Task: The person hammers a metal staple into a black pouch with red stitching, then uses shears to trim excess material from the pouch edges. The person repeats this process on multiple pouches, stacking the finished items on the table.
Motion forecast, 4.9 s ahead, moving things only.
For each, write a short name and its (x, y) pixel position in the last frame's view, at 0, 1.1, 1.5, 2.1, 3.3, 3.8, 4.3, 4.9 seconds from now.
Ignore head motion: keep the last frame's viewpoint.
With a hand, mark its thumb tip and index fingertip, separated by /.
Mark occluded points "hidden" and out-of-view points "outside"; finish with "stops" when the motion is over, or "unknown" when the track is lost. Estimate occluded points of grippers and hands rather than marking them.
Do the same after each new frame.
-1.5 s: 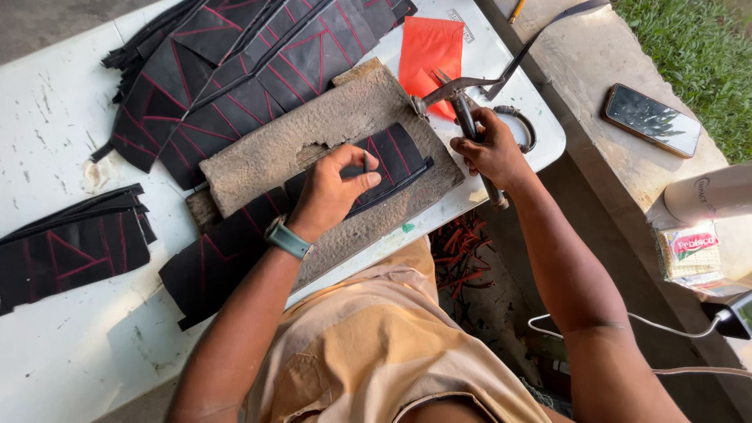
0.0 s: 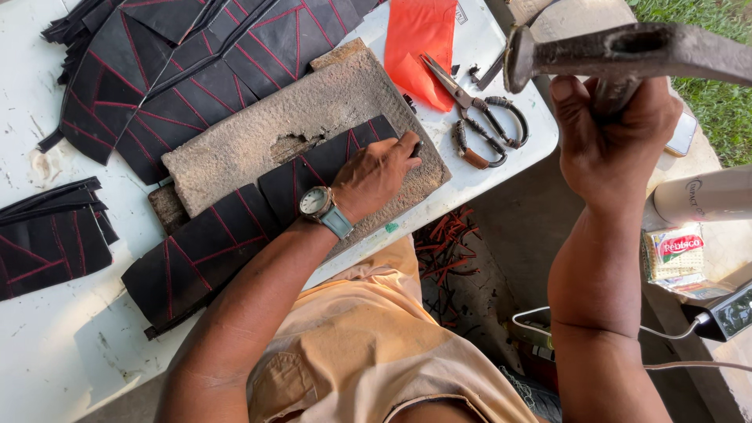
metal hammer: (617, 73) (533, 123) (638, 97) (563, 104) (459, 120) (461, 118) (467, 113) (381, 120)
thin metal punch: (416, 149) (422, 156) (436, 125) (435, 137) (310, 177) (313, 180) (310, 181) (323, 187)
black red-stitched pouch panel: (264, 209) (266, 208) (287, 189) (284, 190) (316, 185) (313, 190) (310, 192) (304, 186)
left hand: (419, 159)/(410, 142) (424, 161)/(422, 147) (441, 140)/(434, 127) (439, 147)/(435, 135) (323, 187)/(322, 188) (325, 193)/(319, 190) (325, 193)/(320, 191) (333, 202)/(326, 194)
right hand: (562, 87)/(578, 87) (527, 131)/(537, 129) (612, 110)/(621, 104) (558, 114)/(569, 120) (441, 130)/(436, 119) (443, 128)/(433, 119) (442, 121)/(442, 116) (398, 131)/(392, 117)

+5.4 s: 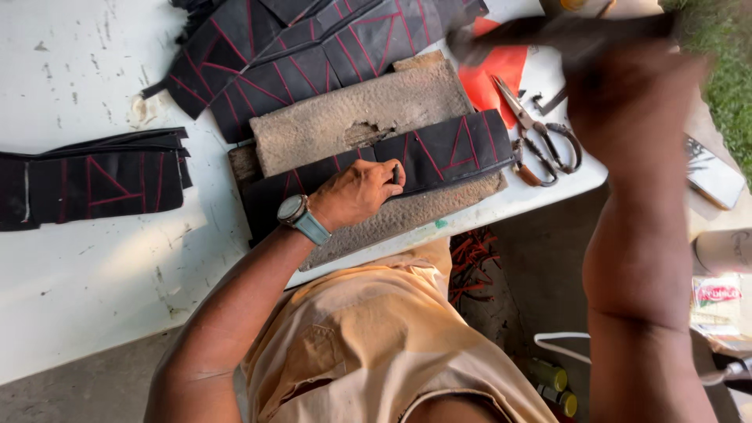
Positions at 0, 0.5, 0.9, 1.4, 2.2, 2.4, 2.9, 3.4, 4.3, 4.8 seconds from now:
metal hammer: (570, 47) (533, 91) (474, 169) (520, 111) (557, 49) (517, 78) (561, 85) (590, 118) (629, 101) (659, 96)
thin metal punch: (396, 174) (401, 171) (374, 153) (366, 164) (378, 171) (377, 171) (377, 140) (399, 171) (389, 179) (386, 176)
black red-stitched pouch panel: (378, 165) (369, 166) (378, 173) (372, 176) (376, 169) (378, 167) (412, 170) (395, 185) (388, 176) (389, 174)
left hand: (400, 186)/(394, 179) (400, 186)/(398, 174) (392, 166)/(375, 167) (382, 177)/(375, 176) (391, 182)/(382, 179) (390, 191)/(380, 187) (394, 144)/(388, 144) (409, 187)/(399, 183) (404, 193)/(394, 189) (404, 186)/(392, 185)
right hand: (582, 64)/(593, 82) (528, 115)/(535, 93) (487, 174)/(478, 156) (508, 124)/(518, 116) (544, 74)/(545, 62) (513, 88)/(511, 82) (523, 111)/(537, 102) (552, 126)/(559, 122) (586, 107)/(599, 91) (613, 112)/(638, 79)

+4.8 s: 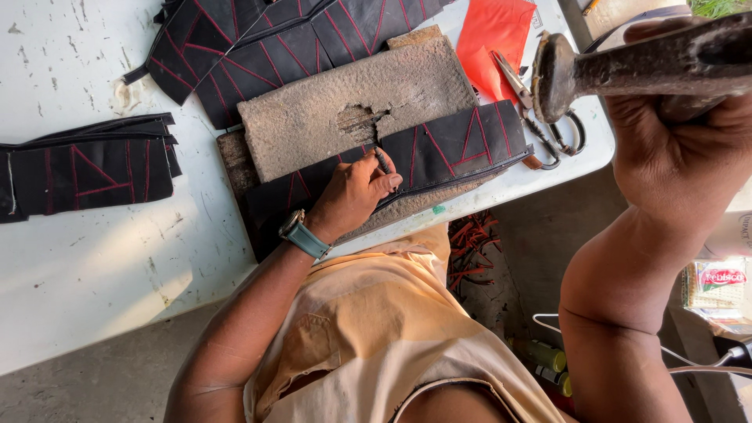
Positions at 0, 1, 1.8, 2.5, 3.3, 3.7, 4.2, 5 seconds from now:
metal hammer: (664, 76) (525, 93) (569, 105) (477, 137) (472, 128) (388, 182) (429, 152) (526, 26)
thin metal punch: (383, 165) (404, 173) (448, 122) (323, 195) (327, 198) (326, 206) (337, 212) (379, 83)
black red-stitched pouch panel: (385, 162) (384, 162) (458, 130) (428, 140) (426, 146) (431, 126) (430, 132) (432, 134)
left hand: (401, 175)/(389, 174) (406, 188)/(398, 177) (464, 117)/(451, 127) (342, 199)/(336, 203) (343, 212)/(332, 207) (342, 220)/(350, 216) (343, 218)/(342, 208) (386, 107)/(365, 101)
right hand: (615, 94)/(642, 58) (522, 100)/(538, 104) (564, 123)/(575, 98) (476, 152)/(481, 133) (476, 135)/(478, 122) (436, 162)/(429, 147) (441, 150)/(421, 131) (518, 37)/(520, 15)

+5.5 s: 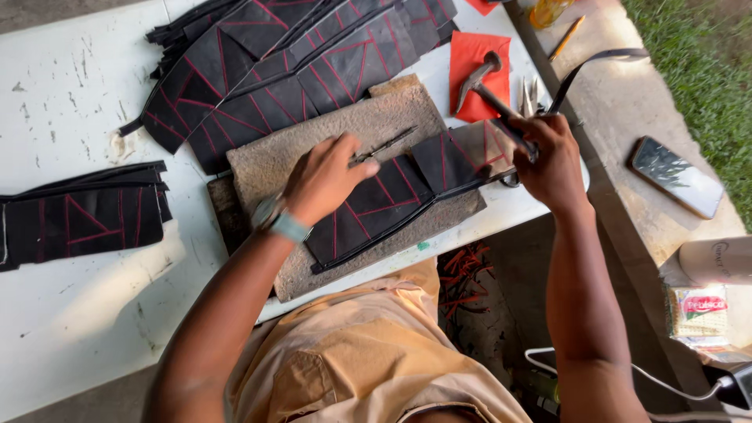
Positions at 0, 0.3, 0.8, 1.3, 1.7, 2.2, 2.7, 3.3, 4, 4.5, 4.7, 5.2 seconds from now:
thin metal punch: (383, 146) (402, 135) stops
large shears: (529, 103) (529, 103) (529, 103) (529, 103) (529, 103) (529, 103) (529, 103) (529, 103) (529, 103) (555, 160) (565, 189) (605, 192)
black red-stitched pouch panel: (417, 182) (418, 196) (394, 198) (312, 213) (33, 202) (78, 218) (64, 217) (258, 136) (296, 132) (295, 130) (290, 130) (289, 114)
stack of black red-stitched panels: (68, 217) (68, 217) (68, 217) (68, 217) (68, 217) (68, 217) outside (239, 140) (298, 121) (198, 160) stops
left hand: (373, 170)/(355, 144) (367, 251)/(339, 209) (363, 282)/(347, 261) (294, 212)/(298, 183) (6, 207)/outside (60, 273)/outside (70, 259)/outside (248, 159)/(223, 121) (321, 152)/(299, 94) (312, 145)/(284, 101) (297, 137)/(272, 103) (276, 69)/(262, 60)
right hand: (512, 151)/(509, 120) (495, 171)/(482, 151) (454, 177)/(449, 122) (355, 221)/(356, 147) (368, 322)/(350, 295) (187, 216)/(157, 151) (143, 236)/(131, 180) (475, 117)/(503, 74) (556, 183)/(574, 153) (534, 204)/(583, 186) (538, 236)/(583, 223) (564, 201)/(559, 215)

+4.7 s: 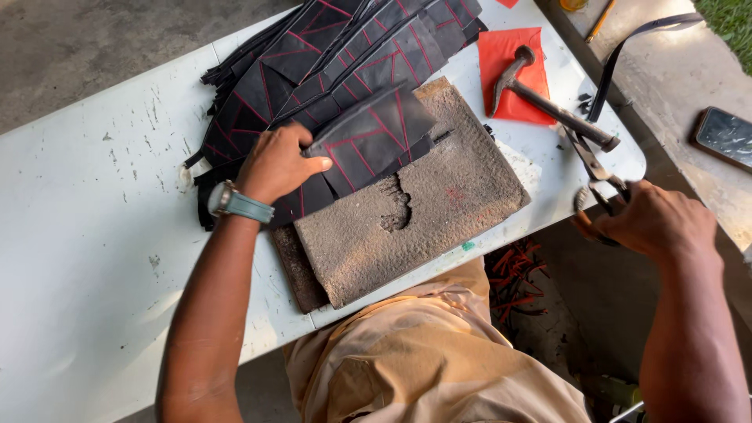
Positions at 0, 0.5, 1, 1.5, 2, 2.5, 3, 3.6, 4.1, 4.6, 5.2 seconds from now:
large shears: (599, 179) (648, 172) (424, 143) (440, 115) (406, 238) (402, 233) (420, 261) (407, 244) (404, 241) (404, 236) (416, 240)
black red-stitched pouch panel: (323, 153) (321, 139) (338, 140) (339, 128) (314, 108) (322, 120) (287, 123) (321, 132) (328, 139) (330, 140) (321, 138)
left hand: (330, 159)/(305, 131) (305, 102)/(293, 95) (307, 84)/(305, 83) (370, 209)/(370, 178) (345, 175)/(347, 144) (350, 189)/(350, 157) (338, 182)/(334, 159) (371, 199)/(367, 176) (376, 204)/(368, 183) (377, 204)/(370, 183) (331, 190)/(322, 157)
right hand: (586, 229)/(637, 211) (610, 189)/(607, 205) (390, 191)/(411, 175) (399, 161)/(421, 148) (398, 263)/(404, 256) (388, 253)/(400, 250) (410, 283)/(425, 289) (402, 265)/(405, 251) (397, 266)/(402, 242) (403, 265)/(415, 260) (400, 263)/(403, 254)

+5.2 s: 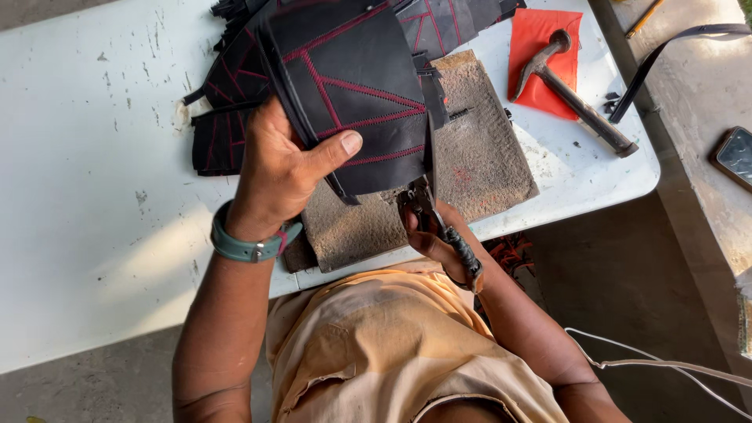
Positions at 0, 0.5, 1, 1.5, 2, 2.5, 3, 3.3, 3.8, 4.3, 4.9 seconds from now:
large shears: (430, 209) (442, 191) (452, 183) (440, 185) (446, 183) (477, 158) (467, 154) (452, 154) (501, 80) (453, 231) (456, 233)
black red-stitched pouch panel: (349, 82) (343, 151) (390, 166) (387, 188) (387, 184) (422, 137) (406, 132) (304, 86) (358, 135) (336, 89) (340, 81)
left hand: (353, 139)/(349, 101) (416, 252)/(412, 243) (439, 158)/(426, 143) (425, 165)/(411, 168) (405, 156)/(398, 160) (406, 117)/(403, 83) (378, 78)/(369, 50) (167, 12)/outside (389, 191)/(391, 152) (382, 144)/(372, 92) (385, 140)/(384, 96)
right hand: (406, 233)/(410, 225) (417, 237)/(406, 210) (418, 237)/(410, 222) (398, 239)/(399, 214) (413, 223)/(409, 226) (426, 207)/(428, 170) (416, 208)/(413, 172) (391, 213)/(410, 184) (433, 128)/(467, 105) (440, 254)/(455, 252) (440, 250)/(463, 254)

